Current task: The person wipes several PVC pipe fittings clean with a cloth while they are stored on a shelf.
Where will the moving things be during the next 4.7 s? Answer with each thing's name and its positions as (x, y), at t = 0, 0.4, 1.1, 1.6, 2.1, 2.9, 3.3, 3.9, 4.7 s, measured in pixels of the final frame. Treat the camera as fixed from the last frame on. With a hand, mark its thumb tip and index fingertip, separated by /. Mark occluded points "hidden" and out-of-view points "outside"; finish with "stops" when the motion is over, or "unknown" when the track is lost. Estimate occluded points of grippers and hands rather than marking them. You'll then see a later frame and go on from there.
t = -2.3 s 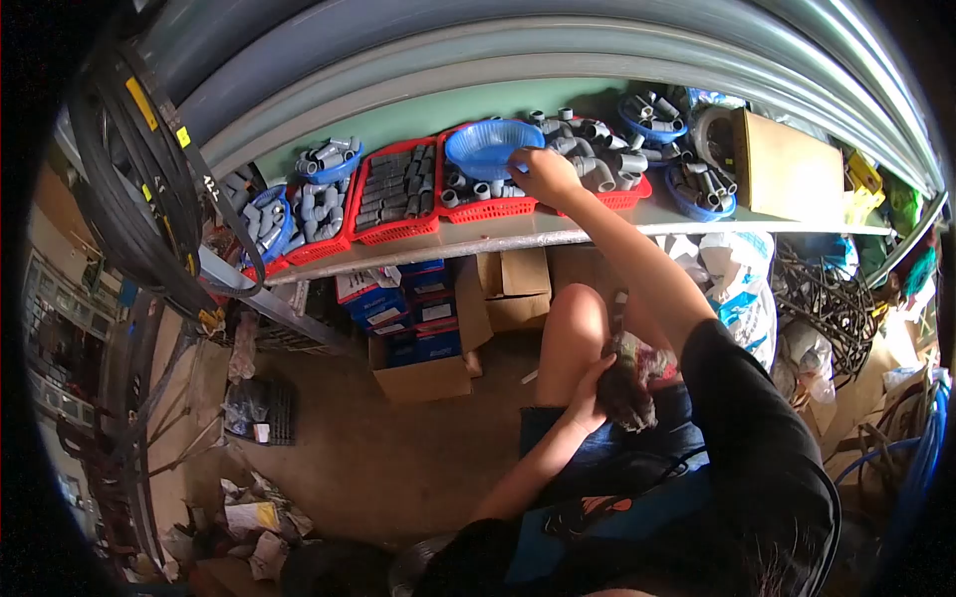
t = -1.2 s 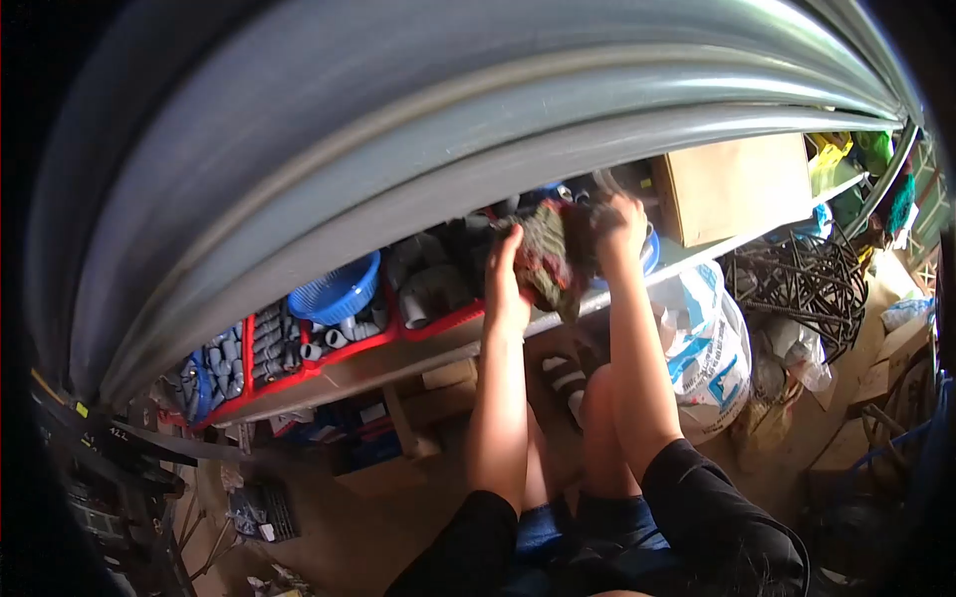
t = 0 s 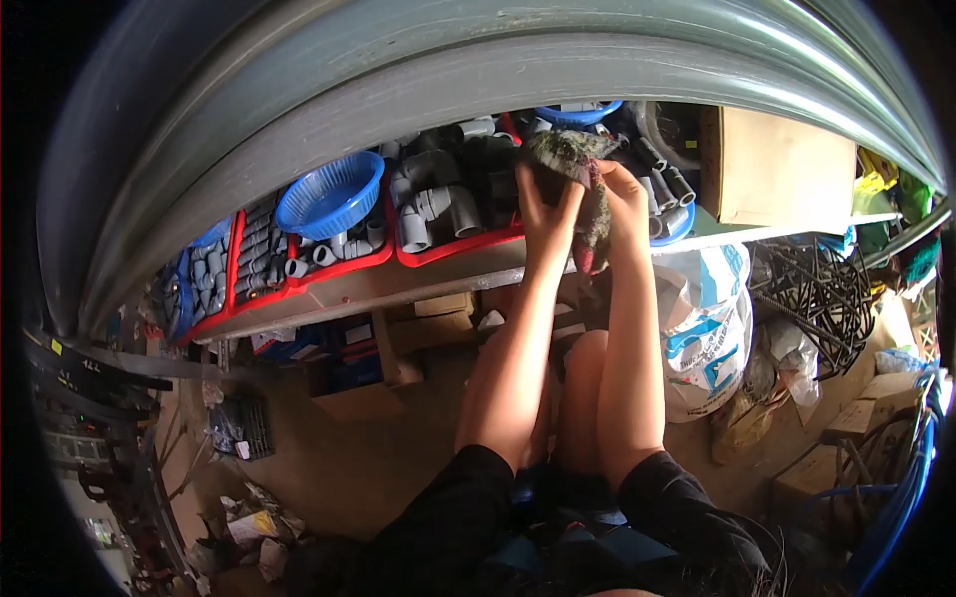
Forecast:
multicolored knitted cloth: (575, 176) (561, 195) (532, 205) (536, 216) (554, 211) (553, 193) (539, 202) (530, 193) (524, 180)
gray PVC pipe fitting: hidden hidden hidden hidden (598, 180) hidden hidden (546, 170) (623, 156)
left hand: (575, 176)/(552, 146) (525, 165)/(523, 144) (495, 180)/(491, 158) (512, 181)/(507, 165) (549, 188)/(534, 145) (540, 185)/(529, 150) (519, 171)/(517, 142) (507, 173)/(510, 150) (513, 192)/(534, 174)
right hand: (587, 174)/(584, 163) (575, 184)/(564, 161) (561, 186)/(566, 171) (571, 193)/(573, 175) (605, 203)/(598, 194) (565, 200)/(562, 187) (553, 190)/(535, 197) (550, 187)/(570, 180) (615, 179)/(604, 162)

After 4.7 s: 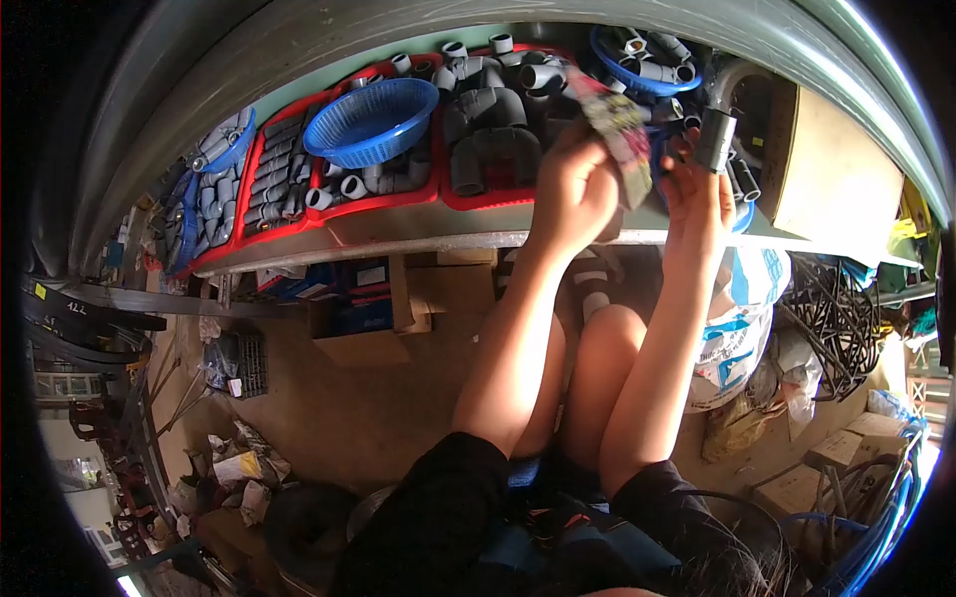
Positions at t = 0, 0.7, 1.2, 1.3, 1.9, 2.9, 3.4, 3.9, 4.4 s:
multicolored knitted cloth: (618, 137) (637, 177) (629, 170) (630, 182) (615, 190) (613, 204) (602, 210) (593, 207) (585, 209)
gray PVC pipe fitting: (715, 139) (696, 141) (711, 143) (704, 142) (652, 133) (630, 131) (615, 143) (602, 145) (607, 146)
left hand: (603, 148)/(631, 134) (648, 161)/(633, 141) (616, 154)/(597, 156) (623, 156)/(607, 159) (601, 146)/(621, 114) (643, 169)/(611, 104) (595, 125)/(595, 123) (574, 118)/(586, 125) (589, 126)/(593, 125)
right hand: (706, 160)/(693, 139) (691, 158)/(676, 145) (703, 157)/(689, 130) (695, 158)/(680, 132) (644, 150)/(654, 115) (635, 158)/(622, 140) (627, 160)/(633, 138) (607, 169)/(609, 167) (610, 167)/(609, 181)

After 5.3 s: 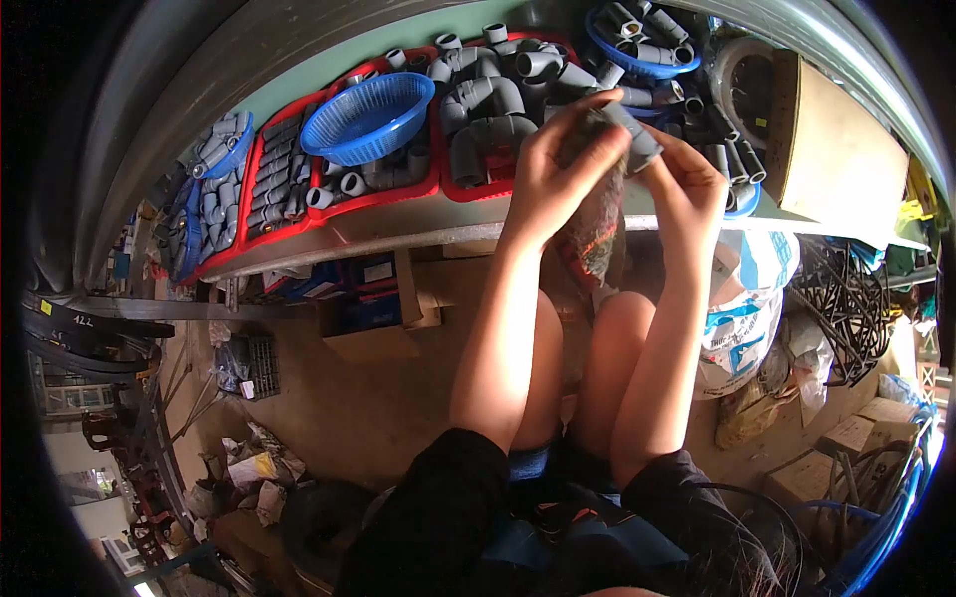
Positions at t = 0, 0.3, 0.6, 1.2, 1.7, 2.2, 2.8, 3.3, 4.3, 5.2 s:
multicolored knitted cloth: (597, 206) (602, 206) (593, 195) (512, 181) (376, 192) (450, 185) (600, 214) (614, 201) (625, 172) (606, 173)
gray PVC pipe fitting: (632, 136) (638, 147) (623, 137) (495, 108) (400, 101) stops
gray PVC pipe fitting: hidden hidden hidden hidden hidden hidden (723, 129) (728, 128) (631, 107) (608, 98)
left hand: (628, 138)/(615, 95) (624, 131)/(618, 110) (609, 130)/(605, 100) (402, 131)/(433, 116) (297, 200)/(323, 175) (314, 189)/(366, 151) (471, 136)/(570, 126) (518, 102)/(591, 125) (633, 119)/(618, 80) (613, 117)/(600, 93)
right hand: (640, 148)/(638, 126) (640, 163)/(627, 161) (627, 163)/(609, 166) (441, 26)/(451, 14) (390, 61)/(393, 49) (680, 88)/(708, 86) (717, 164)/(732, 143) (716, 142)/(735, 125) (659, 107)/(625, 90) (640, 112)/(619, 94)

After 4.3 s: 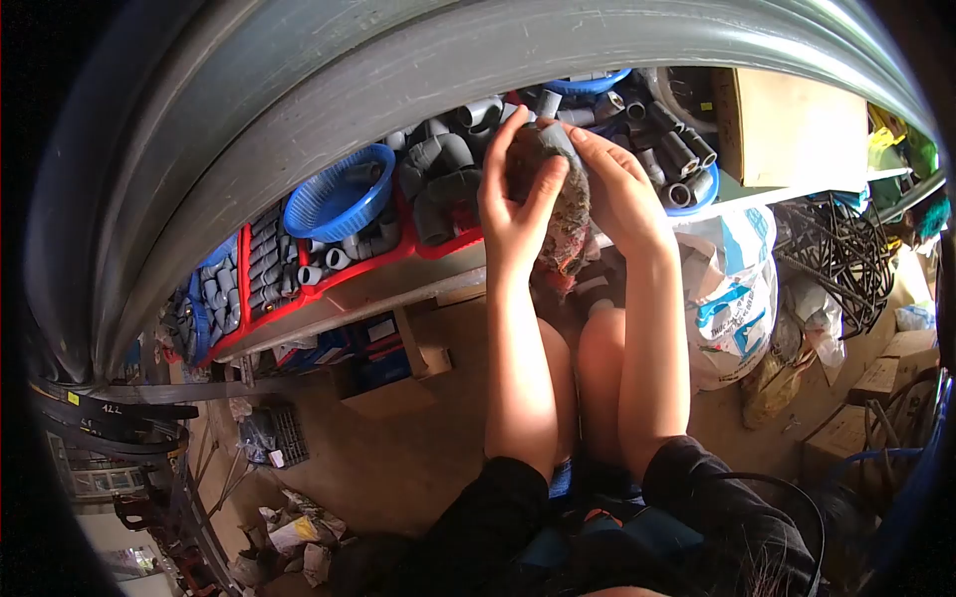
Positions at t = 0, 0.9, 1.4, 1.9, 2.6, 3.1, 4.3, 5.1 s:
multicolored knitted cloth: (562, 206) (546, 210) (547, 213) (551, 214) (540, 191) (540, 214) (558, 216) (559, 214)
gray PVC pipe fitting: (556, 142) (535, 138) (537, 140) (549, 143) (533, 142) (521, 144) (535, 143) (522, 141)
left hand: (557, 155)/(538, 120) (540, 157)/(526, 136) (529, 155)/(522, 144) (534, 158)/(531, 157) (562, 164)/(520, 144) (545, 162)/(508, 141) (541, 157)/(528, 150) (527, 150)/(513, 145)
right hand: (581, 134)/(549, 125) (567, 142)/(548, 128) (564, 137)/(550, 140) (577, 115)/(569, 146) (567, 123)/(552, 141) (547, 137)/(548, 164) (567, 129)/(559, 141) (554, 129)/(542, 138)

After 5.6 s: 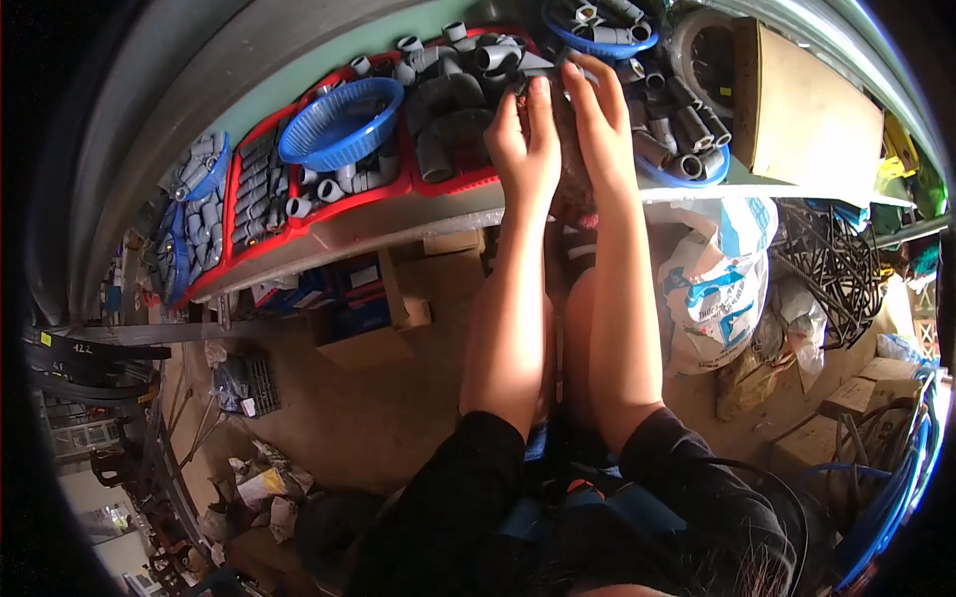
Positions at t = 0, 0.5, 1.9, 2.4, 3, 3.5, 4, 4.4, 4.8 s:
multicolored knitted cloth: (571, 157) (573, 118) (557, 109) (561, 107) (556, 104) (542, 104) (402, 120) (486, 131) (449, 189)
gray PVC pipe fitting: (541, 66) (570, 47) (526, 32) (535, 36) (536, 43) (528, 33) (425, 74) (353, 115) (395, 100)
left hand: (544, 86)/(546, 93) (576, 58)/(560, 56) (518, 48)/(516, 64) (533, 49)/(524, 54) (533, 51)/(522, 51) (522, 55)/(493, 32) (398, 82)/(393, 78) (409, 58)/(443, 57) (416, 96)/(387, 114)
right hand: (572, 67)/(567, 63) (595, 42)/(581, 40) (557, 41)/(555, 40) (580, 32)/(575, 79) (583, 39)/(556, 60) (566, 39)/(532, 55) (404, 64)/(408, 73) (633, 48)/(636, 65) (661, 123)/(676, 118)

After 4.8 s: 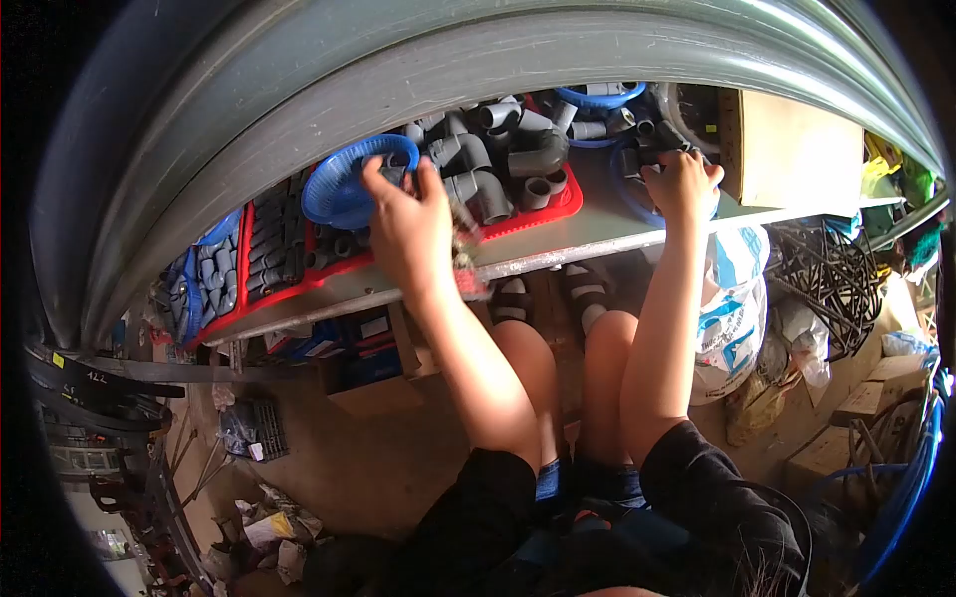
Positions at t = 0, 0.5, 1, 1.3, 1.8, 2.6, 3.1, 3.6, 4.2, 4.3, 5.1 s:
multicolored knitted cloth: (463, 246) (443, 249) (476, 253) (470, 254) (623, 152) (634, 208) (630, 193) (625, 195) (626, 200) (630, 209) (636, 196)
blue perforated plastic basket: (356, 181) (386, 147) (477, 132) (479, 124) stops
gray PVC pipe fitting: (394, 160) (461, 131) (514, 113) stops
gray PVC pipe fitting: (412, 164) (458, 149) (497, 138) stops
gray PVC pipe fitting: hidden hidden hidden (666, 108) (626, 123) (643, 145) (629, 137) stops
left hand: (431, 160)/(403, 175) (411, 167)/(396, 165) (483, 173)/(454, 142) (469, 183)/(425, 145) (634, 158)/(622, 139) (647, 163)/(632, 130) (617, 142)/(619, 137) (608, 141)/(606, 143) (610, 147)/(605, 149) (638, 156)/(621, 148) (646, 163)/(616, 133)
right hand: (652, 169)/(665, 162) (662, 172)/(662, 168) (659, 170)/(663, 153) (664, 136)/(677, 110) (641, 127)/(634, 108) (667, 155)/(647, 133) (662, 145)/(641, 128) (652, 153)/(632, 149) (657, 142)/(638, 160) (664, 141)/(639, 163) (661, 142)/(643, 142)

